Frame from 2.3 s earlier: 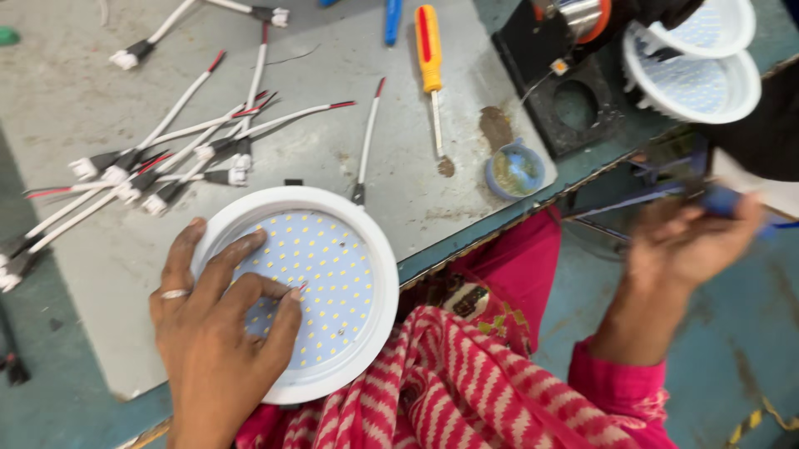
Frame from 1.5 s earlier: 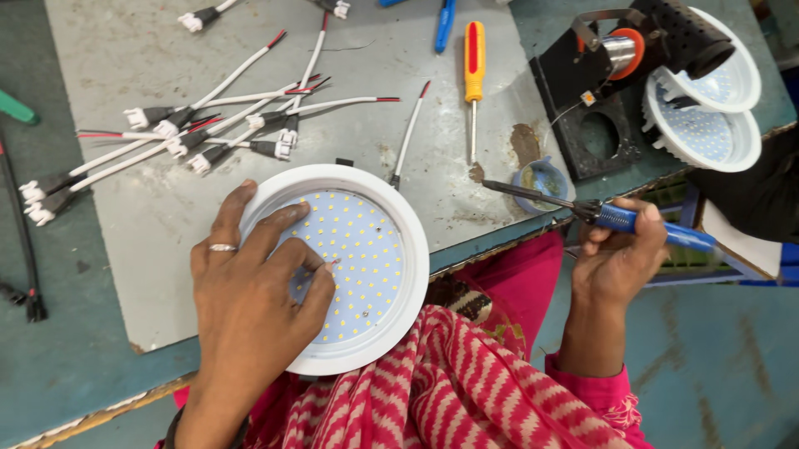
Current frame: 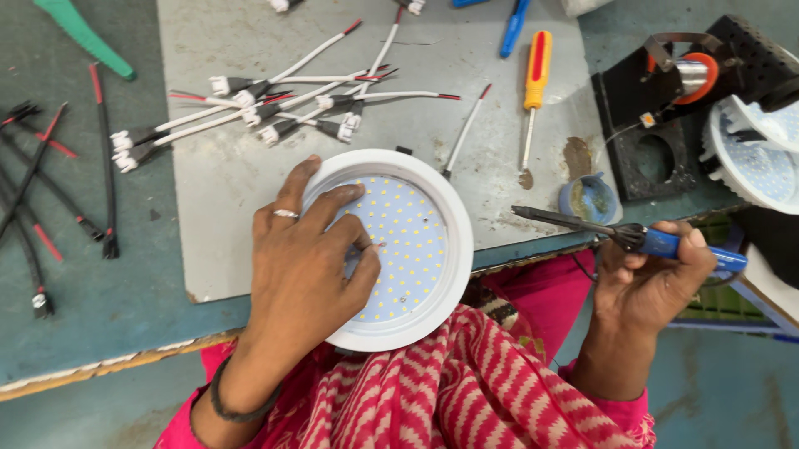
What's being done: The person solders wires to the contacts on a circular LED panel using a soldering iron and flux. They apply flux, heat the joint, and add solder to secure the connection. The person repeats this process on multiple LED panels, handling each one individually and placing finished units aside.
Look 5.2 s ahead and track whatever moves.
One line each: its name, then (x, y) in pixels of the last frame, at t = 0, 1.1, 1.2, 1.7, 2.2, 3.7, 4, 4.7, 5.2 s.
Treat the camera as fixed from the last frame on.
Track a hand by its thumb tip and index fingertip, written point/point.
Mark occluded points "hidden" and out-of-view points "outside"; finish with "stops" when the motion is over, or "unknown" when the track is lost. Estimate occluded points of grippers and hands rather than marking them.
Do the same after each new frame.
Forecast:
round white LED panel: (372, 249) (381, 200) (380, 199) (382, 200) (400, 193) (456, 193) (463, 223) (534, 158) (516, 143)
blue-handled soldering iron: (637, 238) (536, 214) (533, 213) (541, 211) (542, 208) (573, 155) (658, 178) (647, 98) (619, 105)
left hand: (368, 254)/(358, 250) (364, 207)/(353, 209) (362, 206)/(353, 208) (365, 207)/(355, 207) (385, 203)/(373, 203) (440, 324)/(414, 252) (417, 270)/(396, 261) (583, 59)/(582, 30) (511, 144)/(501, 139)
right hand: (696, 242)/(663, 246) (592, 204)/(602, 199) (585, 206)/(598, 200) (597, 206)/(611, 194) (599, 207)/(601, 206) (611, 214)/(595, 167) (675, 243)/(679, 198) (579, 181)/(647, 138) (568, 172)/(622, 142)

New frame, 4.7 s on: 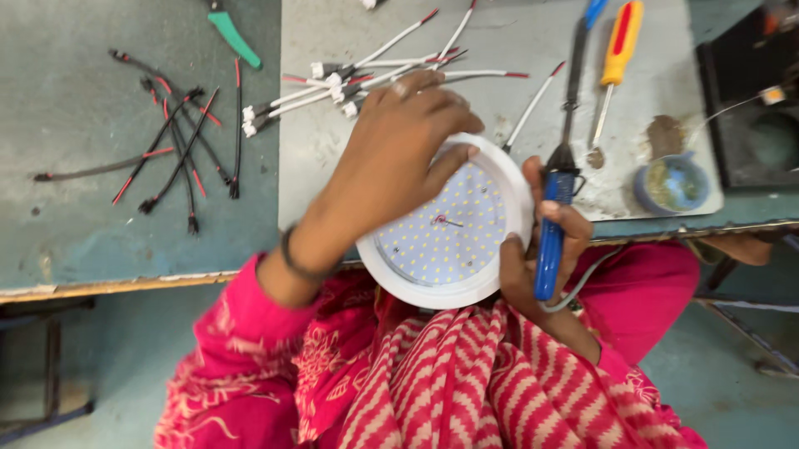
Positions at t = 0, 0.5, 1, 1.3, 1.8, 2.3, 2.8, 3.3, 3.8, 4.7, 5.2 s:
round white LED panel: (443, 221) (458, 199) (426, 187) (434, 195) (438, 183) (412, 166) (414, 161) (414, 158) (427, 178) (440, 179) (440, 183)
blue-handled soldering iron: (561, 175) (561, 170) (726, 149) (748, 138) (571, 127) (519, 112) (514, 111) (548, 92) (717, 157) (617, 221) (566, 235)
small blue flux cup: (672, 185) (672, 185) (672, 185) (637, 186) (531, 210) (512, 191) (497, 187) (515, 169) (650, 151) (612, 164) (612, 164)
left hand: (469, 155)/(471, 132) (449, 202)/(440, 197) (437, 200)/(436, 196) (436, 205)/(432, 199) (431, 198)/(430, 185) (409, 173)/(410, 161) (410, 168)/(409, 160) (411, 164)/(409, 157) (414, 186)/(409, 182) (425, 188)/(418, 186) (427, 193)/(423, 189)
right hand: (509, 236)/(545, 212) (517, 223)/(551, 206) (607, 182)/(692, 164) (609, 174)/(713, 149) (480, 221)/(542, 168) (449, 205)/(490, 154) (451, 204)/(480, 146) (469, 189)/(516, 128) (609, 175)/(706, 157) (657, 257)/(698, 238) (606, 242)/(635, 231)

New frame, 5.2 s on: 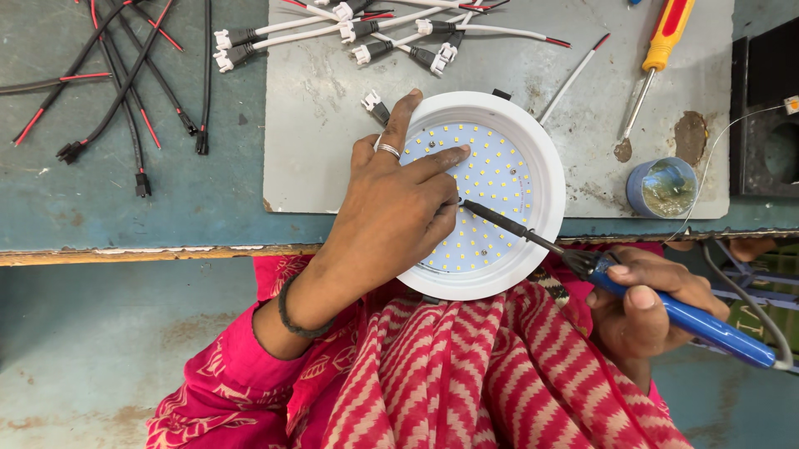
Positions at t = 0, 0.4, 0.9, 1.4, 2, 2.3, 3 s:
round white LED panel: (467, 196) (465, 200) (456, 203) (455, 200) (454, 206) stops
blue-handled soldering iron: (597, 267) (585, 276) (603, 278) (584, 277) (589, 283) (604, 287) (583, 289)
left hand: (449, 206)/(445, 200) (449, 211)/(444, 205) (441, 212)/(436, 206) (437, 211)/(432, 205) (435, 216)/(431, 209) (434, 219)/(429, 210) (434, 222)/(430, 216)
right hand: (646, 285)/(674, 273) (629, 303)/(623, 288) (651, 302)/(664, 293) (625, 298)/(609, 281) (634, 302)/(624, 291) (651, 310)/(636, 295) (626, 314)/(617, 301)

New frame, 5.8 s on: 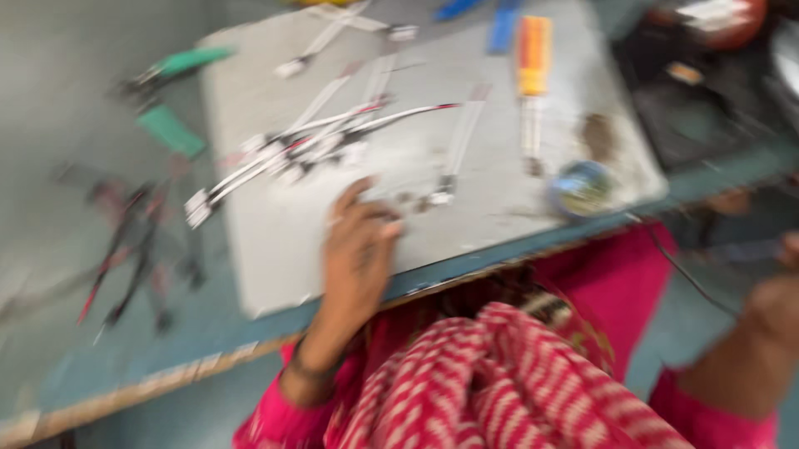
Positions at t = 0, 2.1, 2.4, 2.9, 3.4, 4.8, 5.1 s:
round white LED panel: hidden hidden (635, 219) (307, 137) (299, 135) (355, 154) (343, 156)
yellow and red screwdriver: (533, 85) (533, 85) (533, 85) (533, 85) (534, 87) (467, 230) (445, 233)
left hand: (396, 227)/(395, 233) (419, 291)/(426, 264) (481, 327)/(528, 301) (335, 248)/(312, 210) (297, 188)/(289, 136) (366, 251)/(370, 242) (355, 249)/(358, 239)

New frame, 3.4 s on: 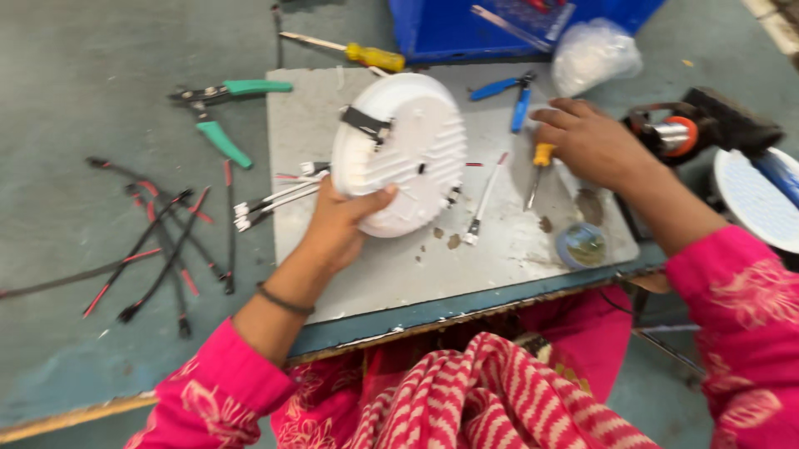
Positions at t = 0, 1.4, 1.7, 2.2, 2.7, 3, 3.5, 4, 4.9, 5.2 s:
round white LED panel: (399, 155) (436, 176) (424, 176) (402, 157) (396, 155) (393, 158) (415, 170) (430, 164) stops
yellow and red screwdriver: (542, 157) (520, 239) (511, 236) (516, 234) (569, 146) stops
white connector cable: (487, 197) (487, 197) (487, 197) (487, 197) (487, 197) (477, 193) (485, 211) (493, 213) (495, 210) (488, 213)
left hand: (392, 193)/(387, 155) (430, 251)/(434, 245) (420, 249)/(423, 243) (398, 225)/(399, 206) (397, 221)/(394, 196) (395, 221)/(390, 195) (411, 233)/(410, 211) (425, 231)/(425, 214) stops
right hand: (554, 156)/(534, 134) (522, 261)/(504, 216) (511, 255)/(492, 217) (532, 232)/(500, 221) (498, 173)/(519, 165) (483, 201)/(489, 199) (494, 219)/(494, 196) (489, 215)/(481, 208) (473, 199)/(474, 198) (465, 201)/(477, 204)

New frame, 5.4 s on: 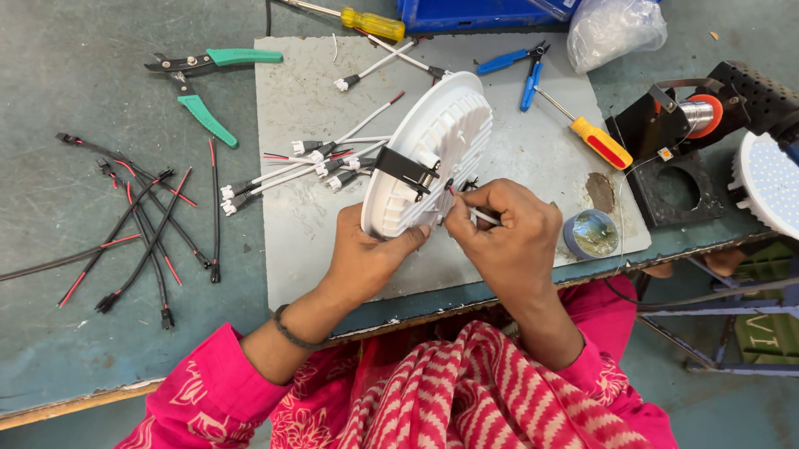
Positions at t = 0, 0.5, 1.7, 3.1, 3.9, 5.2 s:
round white LED panel: (427, 156) (424, 155) (475, 205) (469, 253) (413, 304) (301, 237)
white connector cable: (483, 216) (487, 206) (458, 207) (550, 307) (511, 355) (377, 299)
left hand: (423, 230)/(426, 214) (420, 230)/(421, 216) (445, 273)/(479, 235) (446, 306)/(467, 273) (419, 368)/(410, 364) (305, 327)/(334, 260)
right hand: (461, 196)/(475, 197) (453, 193)/(468, 196) (488, 240)/(484, 229) (493, 251)/(496, 263) (462, 338)/(456, 329) (746, 245)/(766, 233)

